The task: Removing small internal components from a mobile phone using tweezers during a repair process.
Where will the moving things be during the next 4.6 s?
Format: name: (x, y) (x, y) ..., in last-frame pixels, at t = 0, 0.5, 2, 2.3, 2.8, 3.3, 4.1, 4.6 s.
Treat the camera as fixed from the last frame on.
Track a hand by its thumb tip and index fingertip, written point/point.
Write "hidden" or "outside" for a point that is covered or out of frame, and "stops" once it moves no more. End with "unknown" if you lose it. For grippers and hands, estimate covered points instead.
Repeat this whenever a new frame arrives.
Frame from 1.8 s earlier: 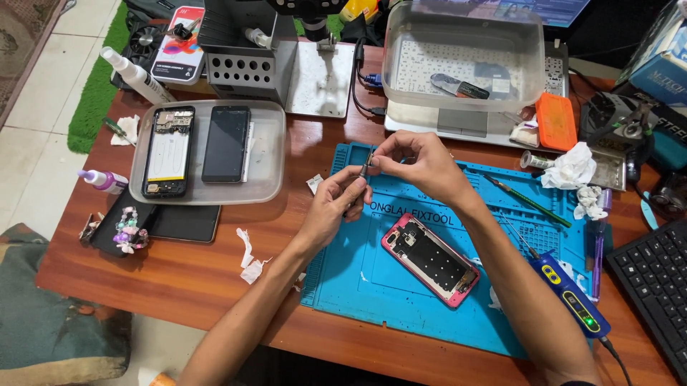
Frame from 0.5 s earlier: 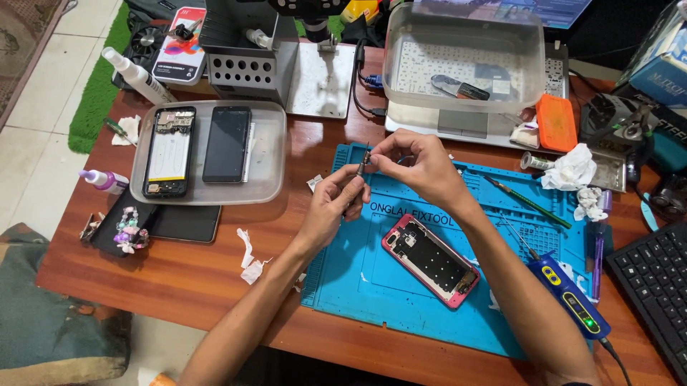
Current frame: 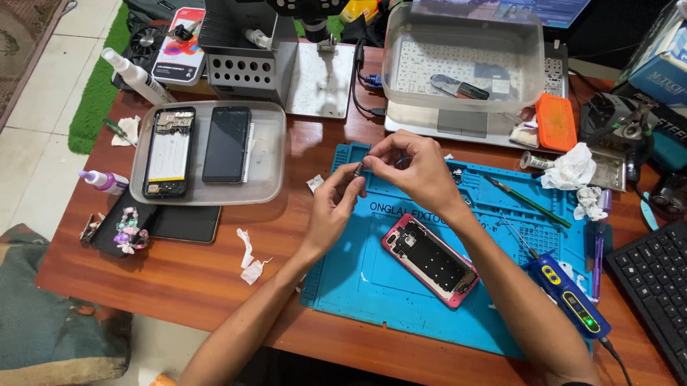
right hand: (367, 159)/(367, 158) (370, 159)/(365, 156) (372, 156)/(370, 158) (371, 155)/(370, 157) (371, 155)/(369, 157) (366, 174)/(368, 173) (370, 153)/(366, 149) (363, 157)/(359, 149)

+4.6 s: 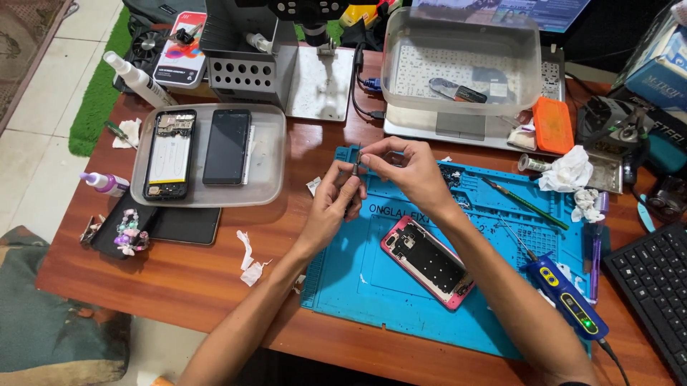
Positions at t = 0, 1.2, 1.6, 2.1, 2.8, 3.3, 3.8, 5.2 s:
thin dark phone circuit board: (354, 175) (357, 178) (355, 177) (353, 172) (354, 174) (357, 178) (344, 176) (332, 174)
left hand: (355, 177)/(363, 171) (355, 179)/(368, 174) (354, 177)/(365, 171) (353, 176)/(363, 170) (355, 177)/(367, 171) (354, 180)/(367, 176) (343, 171)/(355, 166) (331, 164)/(344, 156)
right hand: (363, 159)/(359, 151) (368, 160)/(362, 156) (364, 162)/(357, 153) (359, 159)/(357, 151) (366, 158)/(363, 155) (365, 161)/(360, 162) (366, 162)/(362, 165) (374, 168)/(371, 170)

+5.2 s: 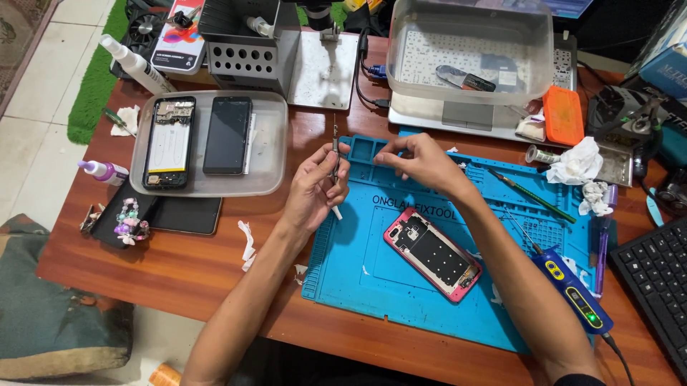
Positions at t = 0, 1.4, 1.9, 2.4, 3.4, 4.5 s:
thin dark phone circuit board: (335, 163) (335, 161) (338, 162) (337, 161) (336, 162) (356, 163)
left hand: (333, 152)/(347, 145) (334, 152)/(347, 146) (337, 154)/(350, 148) (335, 153)/(349, 147) (334, 153)/(348, 147) (356, 166)/(365, 160)
right hand: (377, 157)/(374, 160) (367, 182)/(363, 180) (360, 178)/(360, 180) (366, 181)/(365, 180) (371, 154)/(371, 153) (363, 149)/(363, 147)

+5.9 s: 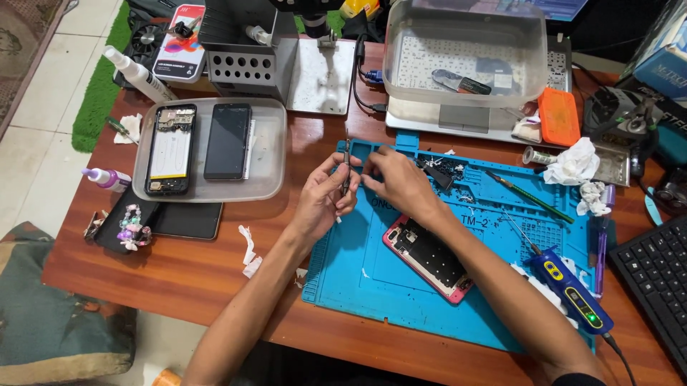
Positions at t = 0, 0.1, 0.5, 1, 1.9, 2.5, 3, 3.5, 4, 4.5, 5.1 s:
thin dark phone circuit board: (346, 172) (346, 172) (349, 167) (352, 166) (353, 168) (356, 168) (354, 174) (356, 178) (359, 171) stops
left hand: (345, 164)/(359, 161) (345, 163)/(358, 161) (351, 167)/(356, 160) (354, 168)/(357, 161) (356, 170)/(363, 166) (356, 169)/(368, 168) (354, 167)/(370, 167) (354, 169)/(374, 169) (357, 170)/(372, 166) (359, 174)/(373, 170) (361, 172)/(377, 170)
right hand: (365, 174)/(369, 175) (367, 169)/(369, 173) (355, 153)/(350, 150) (356, 154)/(355, 150) (357, 156)/(360, 157) (389, 148)/(391, 145) (389, 149)/(384, 149) (383, 145)/(384, 143) (372, 149)/(366, 154) (375, 155)/(373, 157) (376, 153)/(374, 157)

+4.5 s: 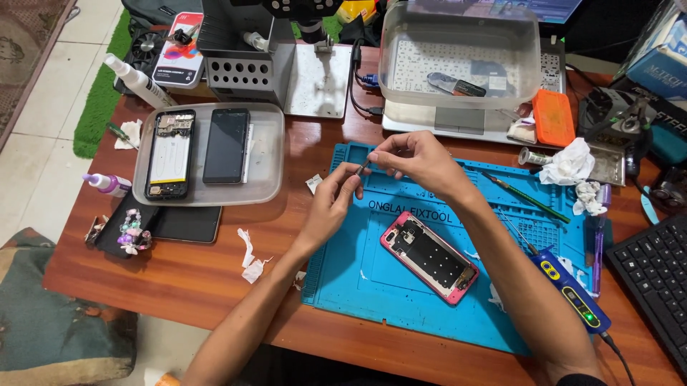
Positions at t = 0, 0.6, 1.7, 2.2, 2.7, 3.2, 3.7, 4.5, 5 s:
thin dark phone circuit board: (359, 174) (360, 174) (354, 178) (344, 175) (345, 174) stops
left hand: (356, 176)/(370, 173) (358, 175)/(374, 173) (351, 172)/(367, 171) (342, 165)/(359, 163) (344, 165)/(361, 163) (350, 170)/(363, 166) (353, 171)/(362, 166) (348, 168)/(364, 166) (347, 169)/(364, 167)
right hand: (372, 157)/(370, 160) (373, 156)/(371, 160) (382, 157)/(383, 172) (367, 159)/(371, 162) (369, 165)/(364, 166) (367, 152)/(359, 146) (361, 154)/(358, 152) (366, 153)/(361, 149) (380, 149)/(381, 154)

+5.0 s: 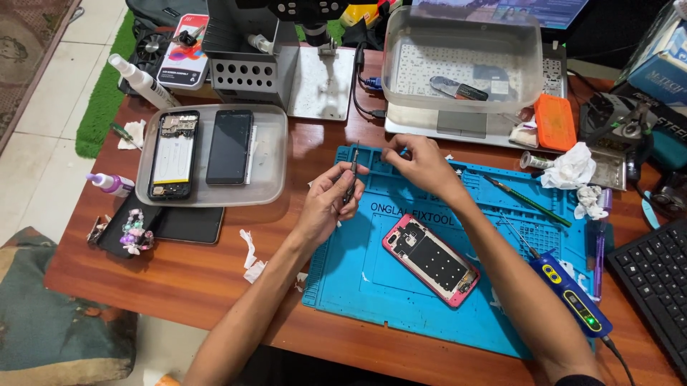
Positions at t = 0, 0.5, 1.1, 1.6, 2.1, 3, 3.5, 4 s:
right hand: (382, 151)/(384, 156) (379, 148)/(377, 152) (361, 160)/(360, 157) (372, 159)/(371, 155) (385, 149)/(381, 146) (368, 158)/(367, 154) (383, 147)/(382, 156) (387, 156)/(384, 157)

